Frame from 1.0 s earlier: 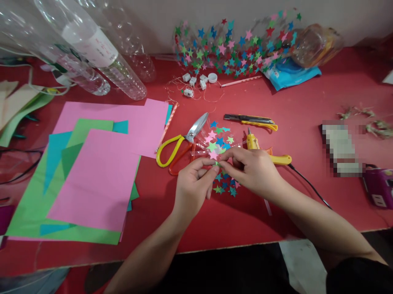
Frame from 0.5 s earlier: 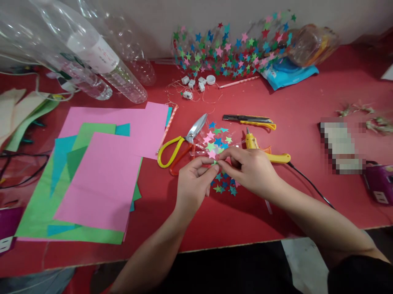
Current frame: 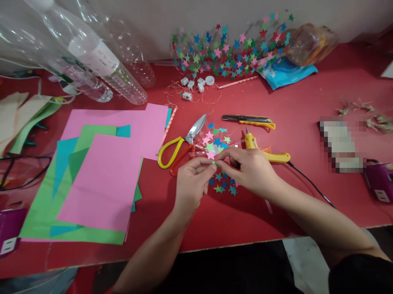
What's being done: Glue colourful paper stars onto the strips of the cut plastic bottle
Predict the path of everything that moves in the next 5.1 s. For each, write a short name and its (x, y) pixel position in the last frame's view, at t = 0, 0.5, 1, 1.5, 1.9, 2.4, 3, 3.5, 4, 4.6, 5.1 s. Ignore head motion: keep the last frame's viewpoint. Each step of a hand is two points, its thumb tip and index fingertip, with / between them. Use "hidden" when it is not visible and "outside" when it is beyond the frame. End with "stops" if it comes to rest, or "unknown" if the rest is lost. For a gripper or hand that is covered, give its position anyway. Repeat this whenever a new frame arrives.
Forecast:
green paper star: (214, 163) (214, 162) (215, 160) (215, 158) (212, 157) (209, 156) (207, 153) (212, 159) (213, 162) (215, 159) (219, 158)
left hand: (216, 164)/(214, 165) (217, 163)/(213, 164) (218, 163)/(215, 164) (216, 160)/(214, 161) (209, 162)/(210, 155) (208, 163)/(206, 154) (209, 161)/(205, 152) (213, 162)/(212, 161) (216, 165)/(215, 162) (214, 163)/(215, 163) (216, 162)/(216, 155)
right hand: (221, 161)/(219, 161) (221, 160)/(219, 160) (222, 159)/(220, 160) (225, 156)/(224, 157) (227, 155)/(226, 155) (234, 150)/(234, 150) (234, 145)/(232, 143) (222, 160)/(222, 156) (221, 162)/(220, 159) (220, 161)/(217, 157) (225, 158)/(221, 158)

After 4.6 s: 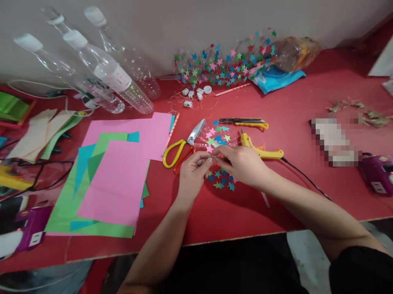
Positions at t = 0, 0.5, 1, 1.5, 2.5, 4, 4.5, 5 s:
green paper star: (212, 157) (216, 155) (216, 149) (216, 149) hidden hidden hidden hidden
left hand: (212, 159)/(213, 159) (213, 158)/(213, 153) (211, 157)/(211, 152) (196, 153)/(197, 161) (213, 157)/(197, 137) (190, 154)/(191, 153) stops
right hand: (217, 158)/(215, 155) (221, 155)/(218, 156) (233, 139)/(229, 136) (248, 132)/(245, 127) (246, 143)/(234, 130) (233, 171)/(234, 171) stops

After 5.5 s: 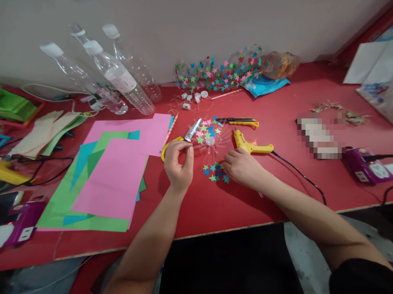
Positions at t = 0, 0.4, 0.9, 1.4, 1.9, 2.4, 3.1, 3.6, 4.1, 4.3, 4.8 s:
yellow hot glue gun: (243, 144) (243, 144) (243, 144) (243, 144) (243, 146) (236, 158) (231, 163) stops
pink paper star: hidden hidden (217, 160) (213, 157) (188, 144) (196, 147) (200, 150) stops
left hand: (190, 149)/(192, 147) (213, 164)/(214, 168) (221, 165)/(223, 163) (214, 159)/(213, 165) (189, 144)/(191, 148) (198, 146)/(198, 150) (202, 149)/(203, 152) (202, 150)/(203, 153) (200, 149)/(203, 154) (200, 150)/(203, 154) (201, 153)/(204, 153)
right hand: (224, 166)/(227, 168) (220, 167)/(221, 168) (225, 166)/(217, 161) (241, 146)/(233, 141) (257, 149)/(251, 147) (227, 168)/(231, 163) (223, 170)/(235, 173) stops

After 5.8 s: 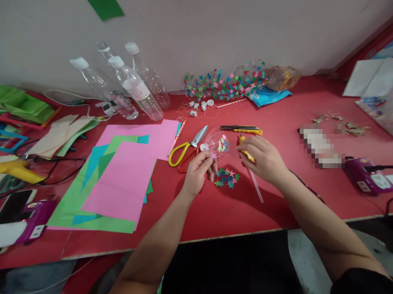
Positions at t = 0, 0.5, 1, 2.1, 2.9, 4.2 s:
cut clear plastic bottle top with stars on its strips: (214, 145) (214, 145) (214, 145) (220, 150) (213, 142) (213, 143)
pink paper star: (213, 155) (223, 166) (244, 146) (235, 158) (219, 149) (214, 158)
left hand: (214, 158)/(215, 164) (224, 167)/(222, 174) (201, 156)/(201, 140) (210, 163)/(209, 151) (204, 158)/(206, 160) (212, 163)/(216, 157)
right hand: (241, 154)/(235, 151) (229, 173)/(227, 175) (252, 148)/(249, 151) (237, 157)/(239, 159) (229, 150)/(228, 152) (219, 157)/(218, 160)

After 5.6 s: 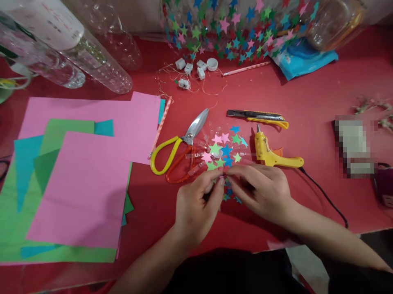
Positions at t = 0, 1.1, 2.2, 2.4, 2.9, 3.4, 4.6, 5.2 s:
cut clear plastic bottle top with stars on its strips: (220, 154) (222, 151) (229, 155) (226, 154) (229, 165) (226, 158) (231, 159) (231, 159)
pink paper star: (223, 175) (216, 164) hidden hidden hidden hidden hidden hidden
left hand: (220, 180)/(226, 174) (216, 163)/(218, 169) (220, 163)/(219, 167) (214, 163)/(211, 158) (214, 165)/(213, 161) (210, 158)/(213, 157) (210, 144)/(205, 128) (199, 149)/(193, 137)
right hand: (230, 178)/(226, 175) (256, 166)/(247, 163) (268, 154)/(258, 152) (269, 155)/(258, 152) (265, 164)/(254, 159) (239, 171)/(240, 141) (245, 171)/(246, 133) (259, 159)/(259, 142)

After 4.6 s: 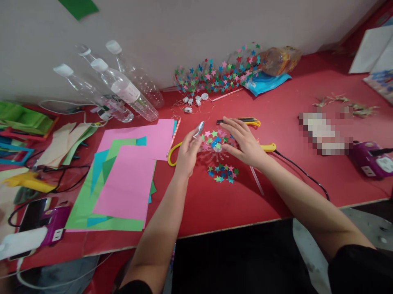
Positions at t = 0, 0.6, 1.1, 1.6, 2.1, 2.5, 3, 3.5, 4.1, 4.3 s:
yellow hot glue gun: (246, 143) (246, 143) (246, 143) (246, 143) (246, 143) (246, 143) (246, 143) (247, 144) (250, 128) (242, 157)
green paper star: hidden hidden hidden hidden hidden (228, 169) (221, 169) (196, 156) (196, 152) (197, 152)
left hand: (201, 136)/(199, 130) (195, 140)/(191, 135) (190, 147)/(190, 157) (186, 149)/(184, 149) (197, 154)/(194, 150) (207, 165)/(210, 167) (225, 174)/(227, 172) (197, 157)/(198, 163) (197, 154)/(198, 156) (199, 154)/(199, 156)
right hand: (221, 146)/(219, 126) (229, 139)/(228, 129) (232, 154)/(243, 160) (228, 170)/(232, 167) (227, 168)/(230, 171) (226, 169)/(224, 169) (229, 176)/(220, 172) (260, 147)/(256, 143) (249, 142)/(248, 133) (230, 172)/(234, 166)

